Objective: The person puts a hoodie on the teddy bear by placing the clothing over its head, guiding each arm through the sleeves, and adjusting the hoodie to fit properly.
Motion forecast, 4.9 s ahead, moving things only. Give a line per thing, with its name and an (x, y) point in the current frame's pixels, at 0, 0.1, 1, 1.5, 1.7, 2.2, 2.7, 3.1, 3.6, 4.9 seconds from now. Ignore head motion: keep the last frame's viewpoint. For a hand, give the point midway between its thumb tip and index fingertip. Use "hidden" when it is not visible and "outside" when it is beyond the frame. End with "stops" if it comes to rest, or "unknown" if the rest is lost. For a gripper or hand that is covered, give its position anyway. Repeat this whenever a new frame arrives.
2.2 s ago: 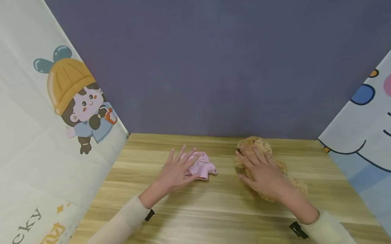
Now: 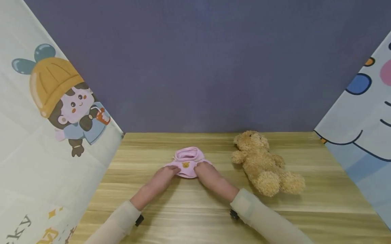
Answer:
pink hoodie: (188, 163) (187, 163) (198, 142) (236, 122) (259, 127) (263, 146) (263, 148) (262, 145) (255, 147) (214, 156)
tan teddy bear: (263, 165) (263, 165) (263, 165) (263, 165) (263, 165) (263, 165) (263, 165) (268, 166) (262, 169) (215, 179)
left hand: (179, 174) (179, 173) (189, 141) (227, 125) (250, 130) (256, 158) (245, 143) (246, 148) (239, 153) (196, 157)
right hand: (201, 174) (201, 172) (211, 135) (253, 120) (276, 130) (280, 162) unknown

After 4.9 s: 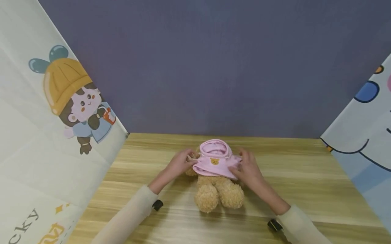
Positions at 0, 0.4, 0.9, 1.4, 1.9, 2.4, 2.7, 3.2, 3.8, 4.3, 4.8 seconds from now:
pink hoodie: (216, 160) (216, 159) (217, 160) (217, 159) (219, 149) (213, 115) (211, 138) (213, 137) (214, 139) (212, 142) (213, 149)
tan teddy bear: (216, 182) (218, 177) stops
left hand: (198, 160) (201, 168) (204, 173) (205, 173) (203, 149) (201, 121) (202, 146) (206, 141) (205, 153) (203, 158) (206, 160)
right hand: (234, 161) (232, 168) (228, 175) (229, 175) (234, 150) (225, 119) (223, 140) (224, 143) (224, 147) (223, 156) (224, 159)

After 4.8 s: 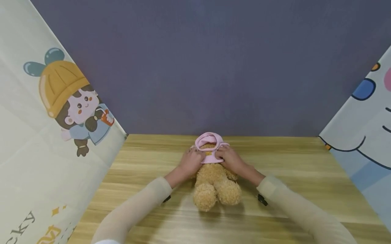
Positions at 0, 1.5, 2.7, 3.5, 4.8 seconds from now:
pink hoodie: (210, 149) (211, 143) (212, 144) (207, 145) (213, 140)
tan teddy bear: (213, 176) (217, 178) (212, 171) (208, 167) (223, 155)
left hand: (203, 160) (200, 154) (200, 150) (203, 155) (214, 148)
right hand: (221, 159) (225, 152) (225, 152) (217, 153) (219, 143)

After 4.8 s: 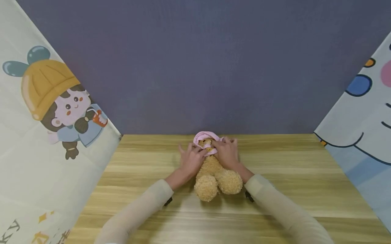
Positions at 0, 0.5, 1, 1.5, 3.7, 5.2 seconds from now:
pink hoodie: (208, 145) (211, 148) (213, 147) (212, 144) (210, 149) (218, 157)
tan teddy bear: (213, 168) (216, 170) (218, 170) (214, 166) (213, 177) (222, 184)
left hand: (209, 154) (207, 156) (206, 143) (210, 145) (203, 150) (207, 158)
right hand: (214, 149) (224, 153) (229, 150) (221, 142) (224, 148) unknown

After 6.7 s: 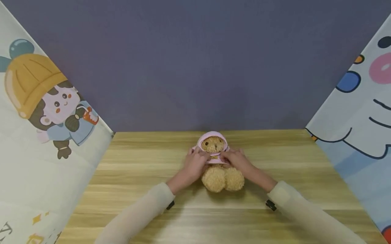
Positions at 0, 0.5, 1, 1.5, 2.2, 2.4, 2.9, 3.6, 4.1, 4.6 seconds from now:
pink hoodie: (213, 152) (215, 144) (213, 150) (215, 146) (212, 148) (213, 147) (212, 149) (210, 148) stops
tan teddy bear: (218, 167) (219, 162) (216, 166) (218, 165) (215, 163) (217, 165) (216, 164) (210, 164) (212, 168) (212, 167)
left hand: (211, 163) (209, 155) (206, 162) (206, 147) (210, 142) (208, 154) (205, 160) (199, 160) (204, 161) (205, 167)
right hand: (226, 162) (227, 153) (228, 158) (225, 142) (218, 140) (224, 154) (227, 160) (227, 159) (224, 161) (228, 158)

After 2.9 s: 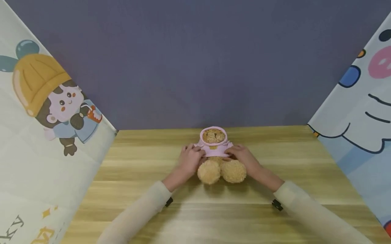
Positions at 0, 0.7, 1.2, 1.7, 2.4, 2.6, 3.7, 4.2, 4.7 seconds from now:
pink hoodie: (214, 146) (212, 146) (212, 148) (211, 147) (203, 136) (202, 138) (198, 140) (199, 140) (202, 139)
tan teddy bear: (218, 161) (211, 161) (214, 165) (214, 164) (208, 162) (206, 164) (201, 166) stops
left hand: (206, 157) (200, 157) (206, 158) (206, 164) (197, 153) (186, 141) (194, 152) (198, 150) (200, 149)
right hand: (228, 157) (229, 156) (226, 159) (230, 156) (221, 155) (217, 156) (211, 144) (208, 148) (211, 150)

